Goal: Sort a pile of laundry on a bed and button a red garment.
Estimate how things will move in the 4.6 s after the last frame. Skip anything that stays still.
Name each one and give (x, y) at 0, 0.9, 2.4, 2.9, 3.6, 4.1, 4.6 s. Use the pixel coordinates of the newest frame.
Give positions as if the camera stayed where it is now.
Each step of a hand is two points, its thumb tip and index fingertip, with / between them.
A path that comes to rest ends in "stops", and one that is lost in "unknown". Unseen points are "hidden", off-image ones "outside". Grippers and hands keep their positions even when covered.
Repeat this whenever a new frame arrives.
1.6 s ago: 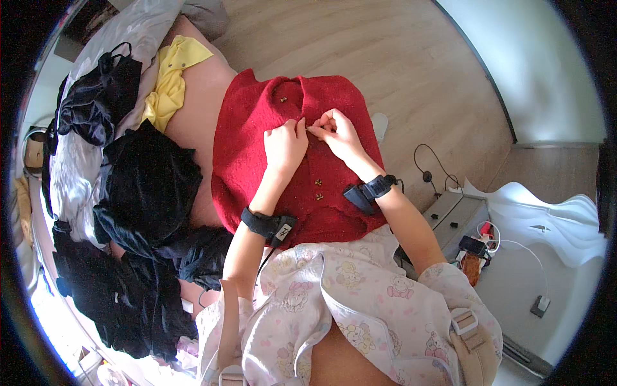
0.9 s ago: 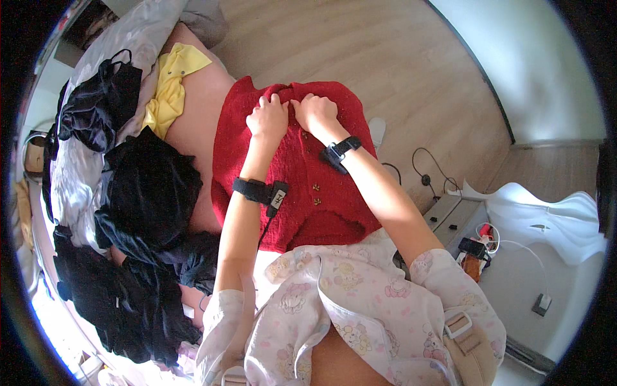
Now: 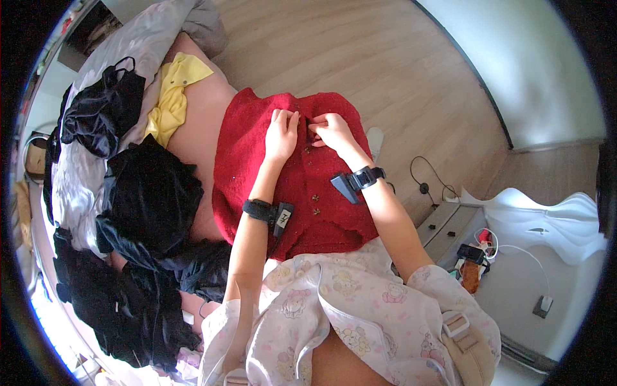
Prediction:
left hand: (296, 115)/(291, 117) (304, 119)/(301, 118) (301, 118)/(296, 122) (300, 118)/(295, 119) (282, 118)/(274, 111) (293, 113)/(289, 104) (294, 108)/(291, 106)
right hand: (310, 124)/(313, 121) (321, 114)/(314, 116) (309, 118)/(308, 119) (303, 126)/(307, 123) (314, 118)/(315, 122) (297, 106)/(305, 117) (301, 104)/(303, 110)

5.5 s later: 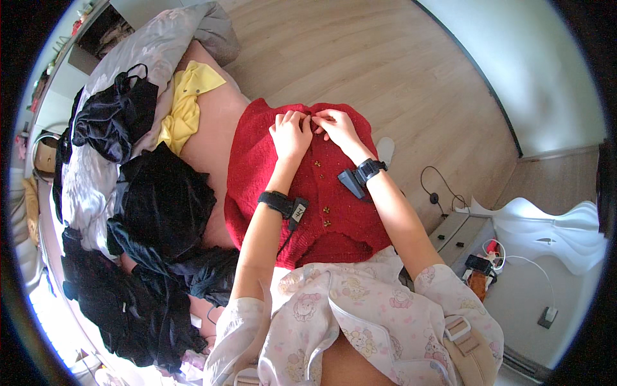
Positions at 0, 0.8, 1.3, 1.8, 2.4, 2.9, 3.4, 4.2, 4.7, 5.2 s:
left hand: (307, 118)/(303, 117) (313, 128)/(305, 115) (314, 126)/(309, 117) (313, 126)/(314, 118) (308, 122)/(306, 116) (308, 120)/(304, 114) (304, 119)/(300, 116) (308, 135)/(289, 117) (308, 155)/(308, 148) (309, 154)/(307, 150)
right hand: (316, 118)/(314, 118) (313, 122)/(316, 122) (318, 119)/(320, 120) (318, 122)/(319, 122) (319, 115)/(316, 118) (314, 121)/(315, 118) (312, 120)/(313, 119) (323, 127)/(330, 118) (307, 108)/(323, 110) (330, 94)/(335, 99)

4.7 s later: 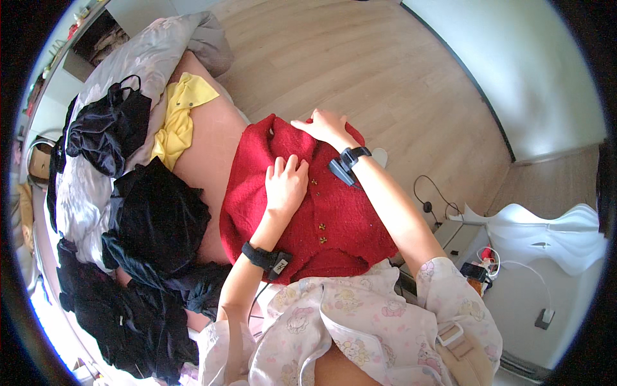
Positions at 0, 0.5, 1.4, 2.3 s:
left hand: (303, 171)/(303, 164) (304, 171)/(302, 166) (311, 140)/(304, 127) (304, 115)/(302, 117)
right hand: (301, 122)/(318, 124) (325, 109)/(329, 113) (327, 130)/(329, 119) (327, 118)/(319, 117)

